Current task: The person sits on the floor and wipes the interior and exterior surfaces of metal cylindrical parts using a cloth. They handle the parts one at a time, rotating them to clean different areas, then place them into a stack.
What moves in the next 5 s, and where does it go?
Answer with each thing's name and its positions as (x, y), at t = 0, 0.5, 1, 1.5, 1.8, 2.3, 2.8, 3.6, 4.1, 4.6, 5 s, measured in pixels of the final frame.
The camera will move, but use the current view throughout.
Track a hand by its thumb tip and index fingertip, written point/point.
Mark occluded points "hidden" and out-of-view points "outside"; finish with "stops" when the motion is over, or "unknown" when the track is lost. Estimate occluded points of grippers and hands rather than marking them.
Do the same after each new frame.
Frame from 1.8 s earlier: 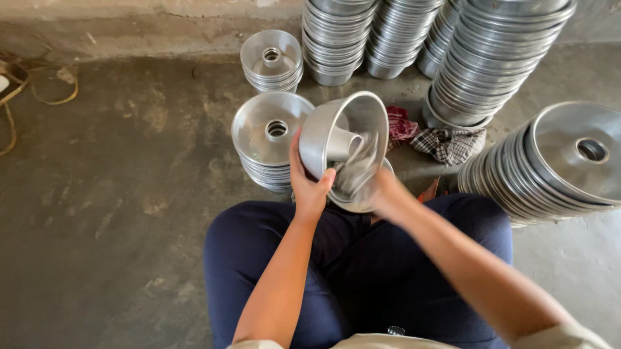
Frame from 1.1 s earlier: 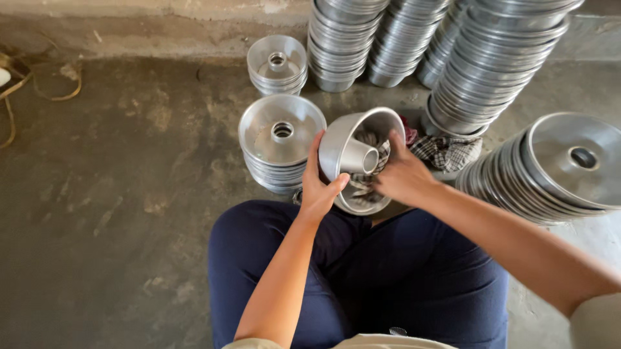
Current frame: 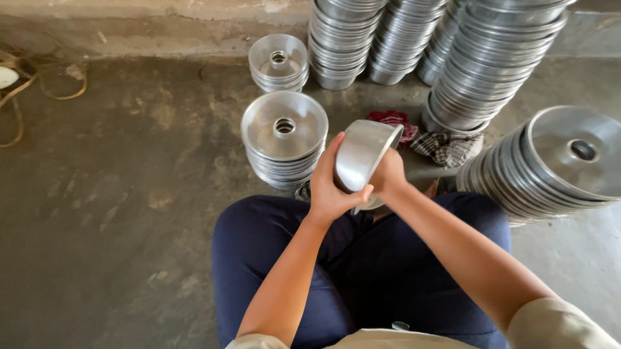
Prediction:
aluminum tube cake pan: (367, 155) (364, 148) (354, 149) (358, 156) (365, 155) (370, 156) (362, 159) (355, 153) (359, 153) (371, 161) (369, 154)
black and white checkered cloth: (357, 162) (342, 173) (351, 187) (369, 175) (358, 162) (373, 202) (438, 133) (421, 151) (403, 140) (407, 160) (446, 162)
left hand: (368, 187)/(339, 135) (331, 157)/(317, 128) (333, 171)/(316, 127) (347, 181)/(326, 136) (350, 178)/(326, 134) (325, 152)/(321, 131) (341, 157)/(351, 160) (305, 156)/(317, 145) (337, 163)/(343, 151) (387, 172)/(377, 155) (405, 204)/(412, 197)
right hand: (350, 158)/(351, 151) (343, 168)/(337, 156) (361, 196)/(363, 189) (348, 186)/(351, 167) (345, 174)/(338, 167) (376, 213)/(362, 191) (404, 148)/(410, 138) (409, 160)/(397, 157) (399, 179)/(400, 154) (408, 143)/(395, 142) (433, 163)/(455, 143)

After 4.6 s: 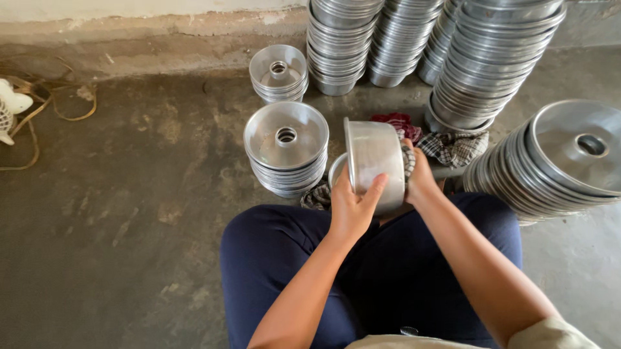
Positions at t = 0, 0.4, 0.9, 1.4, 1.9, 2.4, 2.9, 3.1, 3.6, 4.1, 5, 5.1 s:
aluminum tube cake pan: (375, 163) (382, 155) outside (582, 155) stops
aluminum tube cake pan: (285, 136) (285, 136) (285, 136) (285, 136) (285, 136) (275, 134) (255, 133) (256, 127) (326, 122) (367, 151) (345, 169) (346, 172)
black and white checkered cloth: (408, 161) (445, 163) outside outside (391, 110) (315, 121) (296, 130) (299, 127) (365, 144) (393, 159) (342, 166) (340, 169)
left hand: (384, 175)/(373, 159) (405, 207)/(411, 200) (549, 145)/(531, 100) (530, 174)/(510, 130) (312, 123)/(302, 105) (246, 148)/(233, 141) (220, 144)/(213, 142) (221, 142)/(210, 138) (328, 154)/(288, 118) (361, 190)/(342, 135) (335, 183)/(317, 158) (341, 189)/(318, 160)
right hand: (408, 144)/(395, 143) (431, 165)/(454, 143) outside outside (360, 115)/(399, 92) (306, 136)/(325, 117) (291, 135)/(304, 131) (292, 131)/(304, 120) (357, 147)/(370, 131) (391, 153)/(391, 155) (334, 183)/(333, 178) (335, 175)/(336, 170)

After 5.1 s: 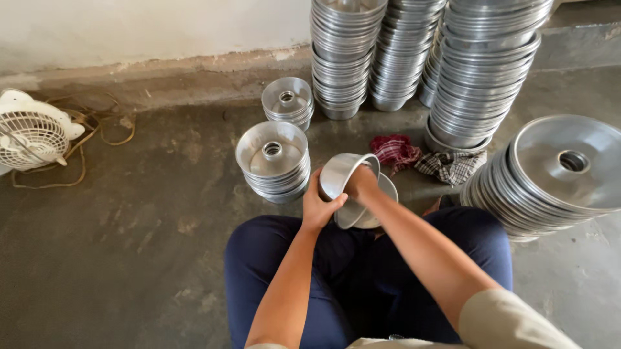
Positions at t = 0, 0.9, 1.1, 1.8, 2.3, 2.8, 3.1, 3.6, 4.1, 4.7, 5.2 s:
aluminum tube cake pan: (348, 181) (343, 175) (361, 175) (355, 183) (364, 180) (362, 195) (350, 180) (360, 187) (368, 191) (368, 187) (353, 181)
black and white checkered cloth: (345, 180) (327, 202) (348, 162) (361, 162) (360, 161) (358, 169) (363, 181) (335, 195) (380, 151) (371, 168) (370, 158)
left hand: (344, 197)/(324, 171) (321, 181)/(309, 164) (331, 186)/(321, 165) (333, 187)/(324, 161) (337, 191)/(327, 163) (332, 186)/(335, 164) (329, 190)/(317, 161) (321, 185)/(326, 162) (326, 170)/(337, 178) (349, 173)/(350, 176) (355, 180)/(354, 179)
right hand: (341, 185)/(342, 180) (328, 200)/(328, 201) (337, 171)/(330, 174) (365, 187)/(360, 164) (351, 157)/(340, 158) (370, 186)/(368, 173) (345, 206)/(355, 197) (316, 220)/(324, 195) (378, 176)/(383, 157) (360, 209)/(370, 177) (362, 174)/(370, 164)

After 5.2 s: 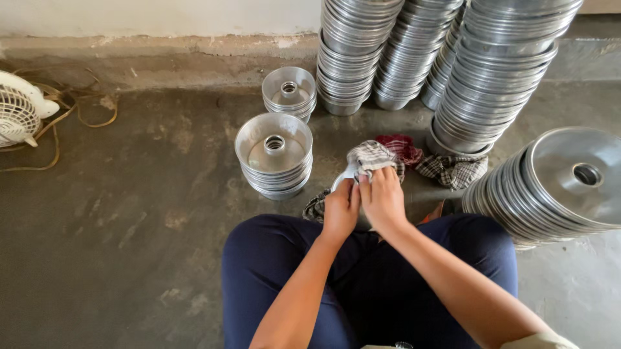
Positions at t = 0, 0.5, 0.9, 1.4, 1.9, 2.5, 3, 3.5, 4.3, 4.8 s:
aluminum tube cake pan: (355, 182) (347, 176) (338, 172) (351, 186) (351, 185) (432, 133) (547, 148) (538, 171) stops
black and white checkered cloth: (374, 159) (396, 152) (354, 173) (378, 208) (414, 174) (525, 172) (606, 214) outside (333, 152) (316, 154)
left hand: (359, 182)/(357, 181) (301, 175)/(313, 166) (336, 184)/(342, 174) (346, 185)/(353, 188) (380, 213)/(365, 207) (408, 144)/(397, 125) (539, 136)/(527, 116) (523, 161)/(495, 135) (254, 158)/(231, 149) (251, 165)/(238, 164)
right hand: (365, 175)/(372, 165) (397, 158)/(383, 155) (356, 189)/(358, 181) (381, 168)/(366, 170) (394, 164)/(406, 174) (500, 170)/(519, 160) outside outside (310, 149)/(332, 152) (303, 152)/(320, 152)

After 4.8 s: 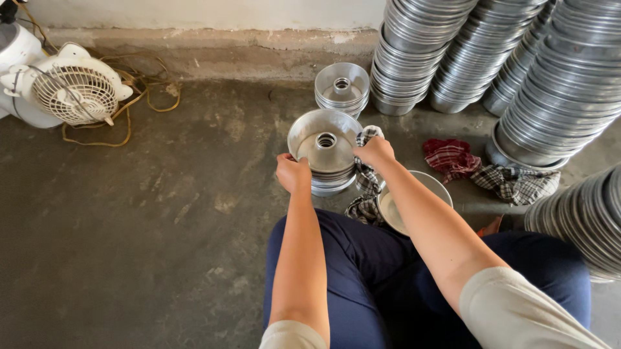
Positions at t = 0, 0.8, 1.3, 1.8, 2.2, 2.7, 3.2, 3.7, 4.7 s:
aluminum tube cake pan: (325, 141) (341, 164) (347, 155) (349, 160) (355, 157) (359, 157) (354, 155) (365, 142) (456, 147)
black and white checkered cloth: (368, 153) (339, 131) (322, 173) (325, 177) (336, 171) (320, 156) (314, 157) (393, 162) (514, 175)
short stack of aluminum tube pans: (328, 176) (340, 197) (337, 197) (338, 202) (345, 199) (343, 196) (342, 201) (337, 179) (337, 179)
left hand: (303, 158)/(291, 157) (302, 165)/(298, 152) (309, 167)/(304, 160) (310, 166)/(305, 157) (312, 162)/(312, 158) (320, 161)/(317, 158) (318, 161)/(311, 158) (302, 155)/(315, 144) (422, 189)/(429, 125)
right hand: (355, 150)/(372, 151) (336, 153)/(346, 138) (330, 182)/(334, 179) (330, 182)/(332, 179) (347, 187)/(348, 177) (310, 157)/(328, 159) (312, 162)/(324, 159) (404, 189)/(388, 178) (548, 160)/(545, 154)

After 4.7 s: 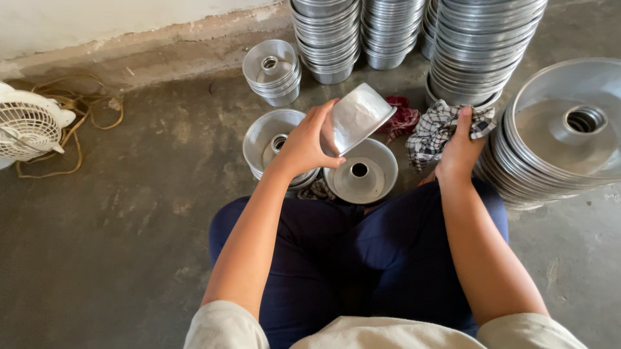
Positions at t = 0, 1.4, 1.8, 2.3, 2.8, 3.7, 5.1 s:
aluminum tube cake pan: (357, 118) (304, 136) (304, 136) (290, 129) (297, 135) (302, 137) (306, 139)
black and white checkered cloth: (441, 131) hidden hidden (303, 172) (301, 165) (306, 172) (348, 109)
left hand: (341, 164)/(335, 100) (304, 161)/(274, 125) (301, 160)/(273, 125) (270, 159)/(250, 131) (268, 166)/(255, 131) (282, 162)/(266, 130) (307, 170)/(277, 130)
right hand: (467, 110)/(469, 104) (303, 133)/(300, 120) (314, 134)/(309, 118) (307, 171)/(305, 166) (309, 178)/(306, 162) (293, 164)/(304, 172) (318, 117)/(312, 117)

